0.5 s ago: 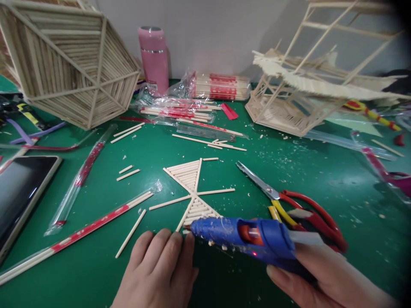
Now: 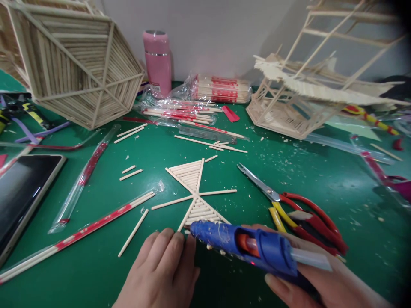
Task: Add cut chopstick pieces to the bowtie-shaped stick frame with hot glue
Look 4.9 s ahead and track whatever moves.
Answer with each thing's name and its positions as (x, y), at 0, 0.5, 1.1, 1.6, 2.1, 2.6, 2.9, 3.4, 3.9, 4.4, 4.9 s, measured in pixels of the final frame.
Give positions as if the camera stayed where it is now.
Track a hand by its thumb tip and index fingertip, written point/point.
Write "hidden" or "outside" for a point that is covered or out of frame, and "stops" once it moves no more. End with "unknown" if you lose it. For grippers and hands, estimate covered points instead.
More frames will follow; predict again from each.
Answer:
blue hot glue gun: (250, 246) (249, 244) (258, 242) (273, 234) (277, 225) (278, 245) (267, 248) (270, 244) (273, 243) stops
bowtie-shaped stick frame: (196, 196) (196, 195) (196, 196) (193, 190) (195, 191) (205, 197) (203, 194) (203, 192) stops
left hand: (187, 260)/(193, 238) (187, 260)/(193, 237) (187, 261)/(194, 236) (188, 259)/(195, 235) (181, 225)/(183, 220) (186, 231)/(194, 223) (182, 237)/(193, 223) (171, 235)/(187, 216) (191, 235)/(201, 233) stops
right hand: (261, 267)/(244, 229) (263, 270)/(246, 229) (272, 270)/(257, 228) (282, 262)/(263, 222) (288, 254)/(267, 225) (296, 282)/(282, 240) (298, 287)/(284, 269) (290, 274)/(275, 247) (297, 280)/(282, 249) unknown

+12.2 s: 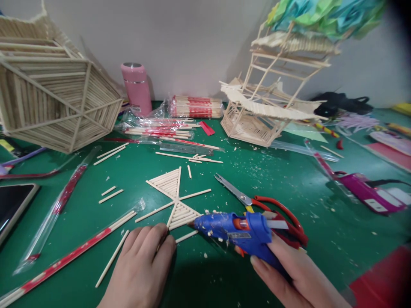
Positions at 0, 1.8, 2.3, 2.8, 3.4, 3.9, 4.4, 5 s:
blue hot glue gun: hidden hidden hidden hidden (239, 217) (211, 215) (214, 215) (214, 217)
left hand: (168, 250)/(175, 243) (171, 252)/(176, 243) (170, 251)/(177, 243) (171, 249)/(177, 242) (167, 248)/(174, 245) (158, 251)/(169, 243) (158, 248)/(169, 241) (159, 248)/(168, 243)

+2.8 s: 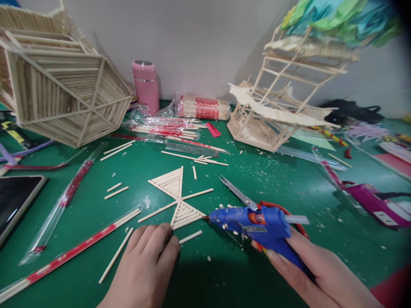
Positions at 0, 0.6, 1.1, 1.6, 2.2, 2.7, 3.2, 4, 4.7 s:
blue hot glue gun: hidden (245, 222) (218, 218) (221, 218) (221, 221) (221, 221) (227, 220) (236, 219) (234, 219)
left hand: (176, 250)/(181, 243) (171, 248)/(178, 245) (161, 250)/(172, 243) (162, 248)/(173, 241) (163, 247)/(172, 243) (163, 248)/(172, 243) (162, 249)/(171, 241) (163, 254)/(172, 243) (163, 250)/(172, 242)

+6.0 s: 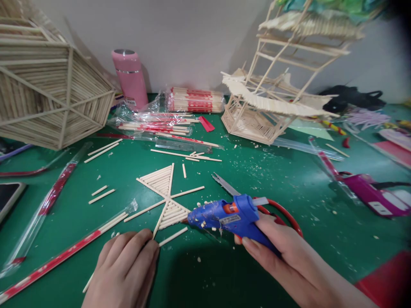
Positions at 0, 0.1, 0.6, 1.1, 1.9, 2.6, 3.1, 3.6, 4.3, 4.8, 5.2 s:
blue hot glue gun: (231, 217) (234, 215) (233, 215) (231, 216) (235, 215) (242, 212) (255, 206) (285, 184) (278, 184) stops
cut chopstick piece: (173, 237) (173, 237) (173, 237) (173, 237) (173, 237) (173, 237) (173, 237) (173, 237) (175, 257) (175, 231) (167, 251)
left hand: (153, 259)/(161, 244) (154, 259)/(160, 244) (155, 265)/(160, 244) (155, 264)/(159, 244) (155, 266)/(160, 243) (156, 267)/(161, 242) (152, 262)/(158, 243) (149, 258)/(158, 250) (155, 270)/(167, 266) (151, 248)/(156, 233) (147, 249)/(152, 259)
right hand: (249, 244)/(236, 221) (250, 242)/(237, 221) (249, 241)/(238, 230) (248, 242)/(236, 223) (249, 238)/(237, 222) (255, 237)/(242, 221) (263, 232)/(263, 240) (291, 193)/(292, 188) (182, 256)/(177, 260) (185, 229)/(185, 241) (172, 246)/(177, 257)

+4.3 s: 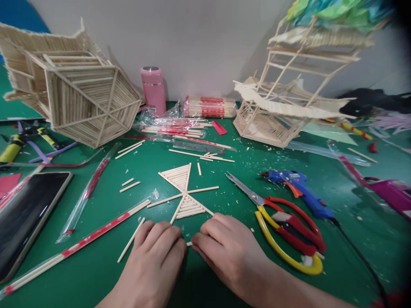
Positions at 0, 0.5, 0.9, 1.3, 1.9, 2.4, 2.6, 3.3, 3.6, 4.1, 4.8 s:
cut chopstick piece: (193, 244) (192, 221) (188, 235) (196, 222) (187, 236) (196, 221) (193, 219) (190, 218) (188, 218) (188, 217) (192, 216)
left hand: (178, 246)/(187, 248) (173, 231)/(177, 219) (172, 229)/(177, 236) unknown
right hand: (200, 240)/(195, 246) (203, 217)/(202, 229) (193, 228)/(196, 239) (199, 216)/(200, 230) (196, 228)/(203, 244) (207, 217)/(204, 225) (200, 215)/(202, 225) (196, 214)/(197, 223) (194, 215)/(197, 224) (193, 213)/(197, 221) (210, 215)/(206, 210)

